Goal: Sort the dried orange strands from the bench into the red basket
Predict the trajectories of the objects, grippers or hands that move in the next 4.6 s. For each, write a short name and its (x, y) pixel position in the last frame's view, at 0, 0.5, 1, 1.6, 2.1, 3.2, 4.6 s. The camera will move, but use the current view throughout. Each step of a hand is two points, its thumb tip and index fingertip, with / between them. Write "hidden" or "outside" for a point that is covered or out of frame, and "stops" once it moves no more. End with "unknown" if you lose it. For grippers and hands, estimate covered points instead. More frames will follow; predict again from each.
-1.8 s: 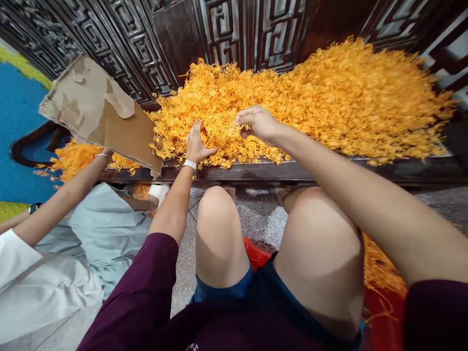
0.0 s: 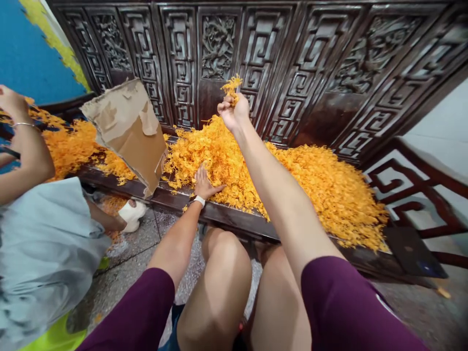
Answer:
branching orange strand sprig: (232, 90) (252, 70) (296, 194) (296, 164) (299, 129) (269, 131) (294, 136)
left hand: (225, 186)/(205, 166) (222, 185)/(200, 169) (221, 192)/(203, 171) (307, 150)/(299, 166) (282, 130)/(280, 126) (260, 117)/(255, 118) (287, 119)/(288, 112)
right hand: (233, 88)/(236, 98) (320, 35)/(314, 34) (298, 171)/(303, 185) (307, 163)/(310, 168) (312, 167)/(307, 175) (298, 169)/(297, 173) (309, 166)/(311, 166)

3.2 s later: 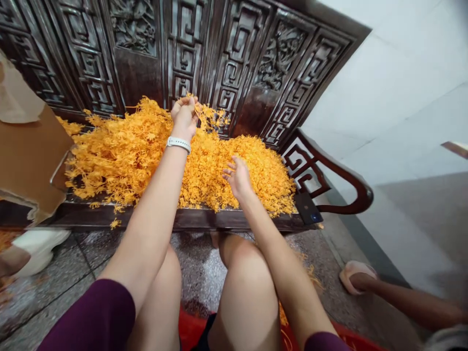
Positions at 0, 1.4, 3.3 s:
branching orange strand sprig: (205, 114) (227, 120) (200, 103)
left hand: (193, 97)/(188, 98) (219, 100)/(219, 94) (185, 102)/(181, 100)
right hand: (233, 153)/(234, 157) (239, 149)/(240, 149) (212, 173)/(206, 172)

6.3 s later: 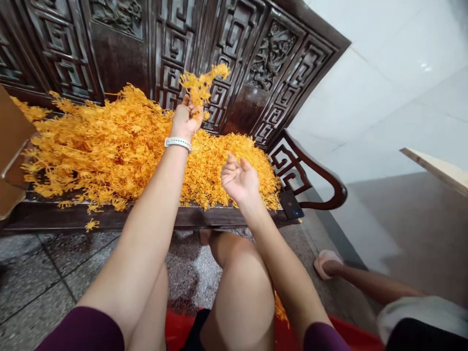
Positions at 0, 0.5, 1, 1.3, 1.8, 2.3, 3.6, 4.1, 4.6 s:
branching orange strand sprig: (199, 88) (229, 100) (210, 96) (219, 112) (230, 129) (217, 131) (257, 155) (240, 145) (214, 90)
left hand: (193, 103)/(186, 91) (216, 98)/(213, 96) (181, 81)/(190, 85) (194, 76)/(203, 70) (240, 122)/(243, 107) (217, 141)/(229, 126) (245, 150)/(242, 150) (235, 123)/(228, 126) (201, 90)/(198, 93)
right hand: (235, 155)/(229, 157) (207, 157)/(211, 167) (236, 192)/(217, 205) (218, 163)/(213, 171) (230, 159)/(233, 163) (252, 147)/(248, 154) (249, 148)/(253, 152) (236, 156)/(241, 161) (217, 165)/(217, 168)

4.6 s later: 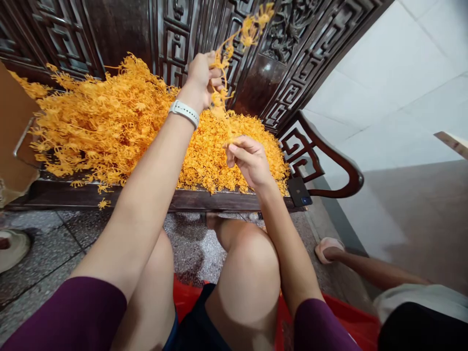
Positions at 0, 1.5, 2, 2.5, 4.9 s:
branching orange strand sprig: (228, 57) (206, 53) (209, 62) (204, 47) (176, 44)
left hand: (212, 60)/(208, 63) (200, 69)/(197, 80) (201, 74)/(202, 83) unknown
right hand: (228, 146)/(227, 150) (215, 160)/(215, 162) (211, 147)/(216, 161) (218, 158)/(233, 170) (261, 156)/(258, 162)

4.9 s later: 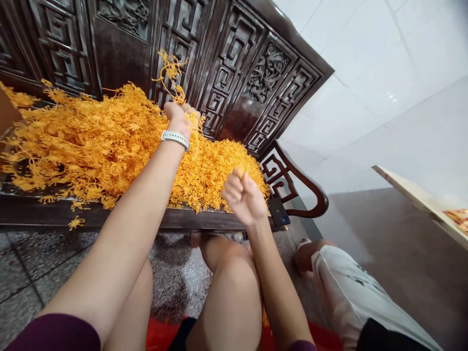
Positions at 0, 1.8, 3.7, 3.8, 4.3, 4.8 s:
branching orange strand sprig: (174, 83) (193, 105) (246, 116) (237, 106) (212, 106) (284, 131)
left hand: (182, 100)/(181, 108) (201, 118)/(197, 126) (232, 119)/(228, 126) (232, 121)/(227, 128) (216, 120)/(215, 126) (265, 126)/(265, 134)
right hand: (241, 181)/(238, 185) (237, 184)/(228, 189) (251, 179)/(247, 184) (246, 183)/(242, 188) (266, 214)/(258, 194) (248, 171)/(251, 163)

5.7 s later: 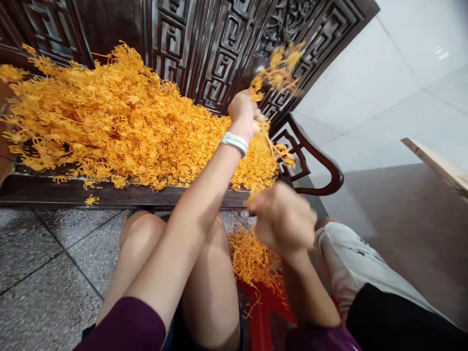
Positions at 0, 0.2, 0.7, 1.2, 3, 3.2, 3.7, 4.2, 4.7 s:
branching orange strand sprig: (269, 83) (212, 56) (248, 64) (228, 84) (168, 75) (204, 73) (215, 82) (175, 77) (185, 75)
small orange strand piece: (253, 198) (265, 198) hidden hidden hidden hidden hidden hidden hidden
left hand: (243, 95)/(242, 97) (216, 80)/(209, 93) (250, 94)/(243, 99) (225, 102)/(218, 111) (184, 82)/(181, 85) (222, 89)/(218, 90) (230, 100)/(224, 103) (188, 78)/(182, 79) (205, 88)/(197, 89)
right hand: (257, 201)/(250, 217) (268, 189)/(275, 177) (269, 129)/(263, 134) (229, 213)/(225, 225) (250, 168)/(247, 169) (243, 160)/(247, 156) (264, 151)/(266, 146) (229, 205)/(229, 213) (241, 163)/(241, 162)

